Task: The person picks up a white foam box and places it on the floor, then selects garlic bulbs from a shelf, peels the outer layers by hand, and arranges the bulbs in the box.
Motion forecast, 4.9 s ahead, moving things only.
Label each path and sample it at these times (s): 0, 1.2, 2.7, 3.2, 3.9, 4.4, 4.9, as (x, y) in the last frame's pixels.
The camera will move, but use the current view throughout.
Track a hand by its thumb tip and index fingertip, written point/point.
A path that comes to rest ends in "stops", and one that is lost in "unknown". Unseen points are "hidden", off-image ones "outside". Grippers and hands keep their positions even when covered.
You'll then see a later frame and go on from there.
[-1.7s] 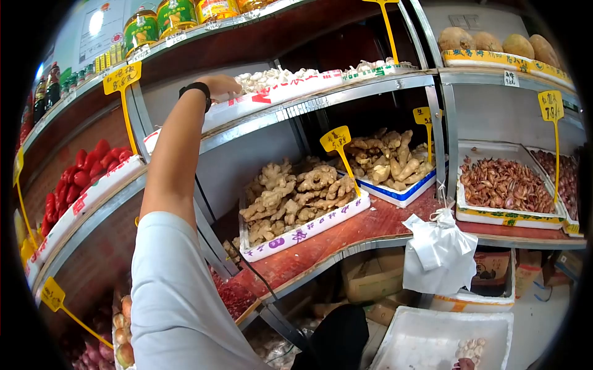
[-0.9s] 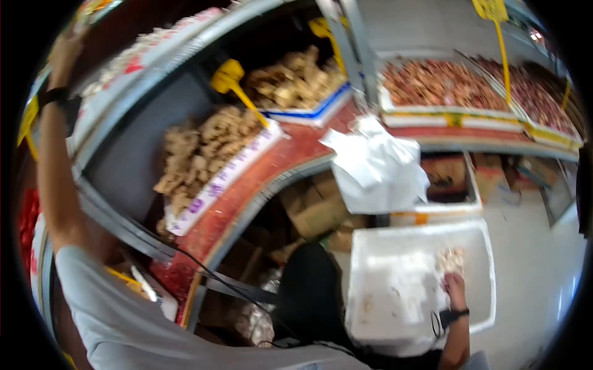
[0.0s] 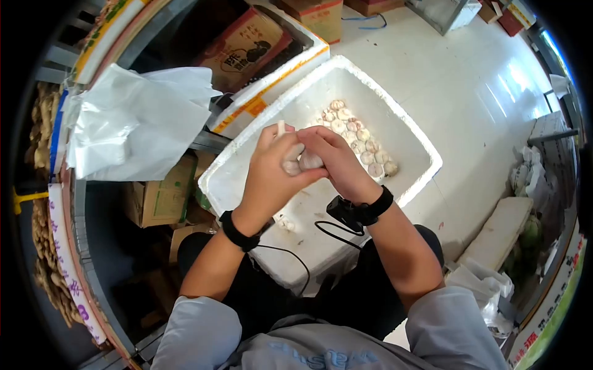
large white garlic bulb: (292, 162) (231, 160) hidden (257, 169) (261, 170) (262, 160) (263, 155)
white garlic bulb with stem: (282, 137) (230, 141) (317, 146) (271, 145) (286, 151) (302, 149) (293, 178)
small white garlic bulb: (310, 159) (339, 143) hidden hidden hidden hidden hidden
left hand: (311, 163)/(302, 133) (223, 140)/(235, 134) (273, 182)/(272, 176) (267, 150)/(270, 132) (259, 147)/(271, 144) (250, 142)/(266, 139) (255, 143)/(269, 139)
right hand: (309, 130)/(300, 136) (336, 143)/(348, 137) (319, 146)/(315, 137) (274, 158)/(271, 132) (294, 163)/(283, 132) (300, 147)/(300, 136) (277, 163)/(278, 143)

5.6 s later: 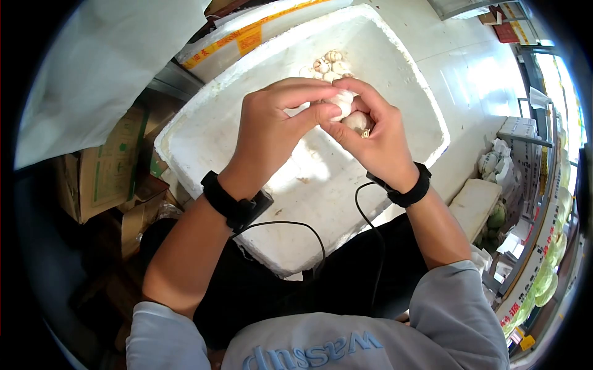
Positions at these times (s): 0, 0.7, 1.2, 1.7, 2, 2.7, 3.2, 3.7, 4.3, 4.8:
large white garlic bulb: (337, 105) (346, 112) (346, 117) (351, 117) (347, 119) (340, 110) (338, 103) (332, 111) (335, 99) (338, 100)
white garlic bulb with stem: (356, 124) (364, 130) (366, 132) (370, 134) (367, 135) (366, 140) (369, 133) (358, 139) (365, 133) (361, 137)
left hand: (331, 109)/(332, 88) (336, 105)/(333, 87) (334, 97)/(333, 90) (341, 113)/(342, 101) (329, 106)/(331, 98) (294, 82)/(291, 79) (313, 112)/(318, 83) (321, 127)/(325, 97) (307, 122)/(310, 114) (308, 129)/(309, 122)
right hand: (331, 122)/(337, 88) (345, 131)/(346, 96) (345, 133)/(346, 100) (351, 134)/(351, 99) (349, 136)/(348, 103) (348, 128)/(343, 91) (356, 108)/(338, 84) (349, 95)/(326, 88) (354, 95)/(333, 80) (348, 102)/(335, 88)

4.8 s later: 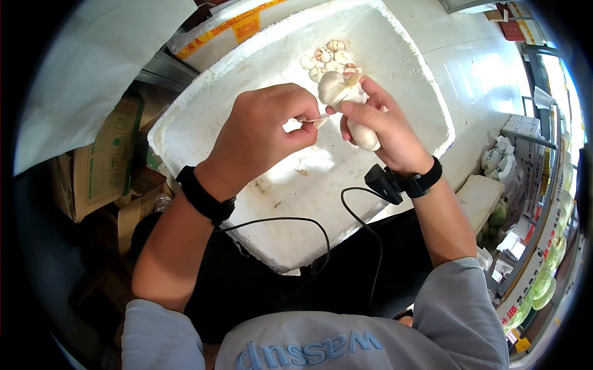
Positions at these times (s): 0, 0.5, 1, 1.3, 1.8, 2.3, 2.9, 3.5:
large white garlic bulb: (340, 91) (326, 103) (323, 103) (329, 98) (339, 98) (341, 100) (337, 102) (346, 104)
white garlic bulb with stem: (364, 131) (358, 135) (352, 123) (355, 121) (362, 130) (368, 140) stops
left hand: (306, 123)/(307, 115) (269, 153)/(280, 131) (312, 105)/(313, 87) (307, 96)/(309, 83) (307, 107)/(309, 103) (278, 142)/(279, 140) (329, 117)/(331, 108) (327, 108)/(331, 102)
right hand: (351, 93)/(337, 78) (333, 130)/(321, 83) (328, 129)/(321, 81) (333, 125)/(329, 79) (338, 121)/(341, 79) (346, 119)/(343, 78) (336, 126)/(339, 81) (343, 125)/(337, 90)

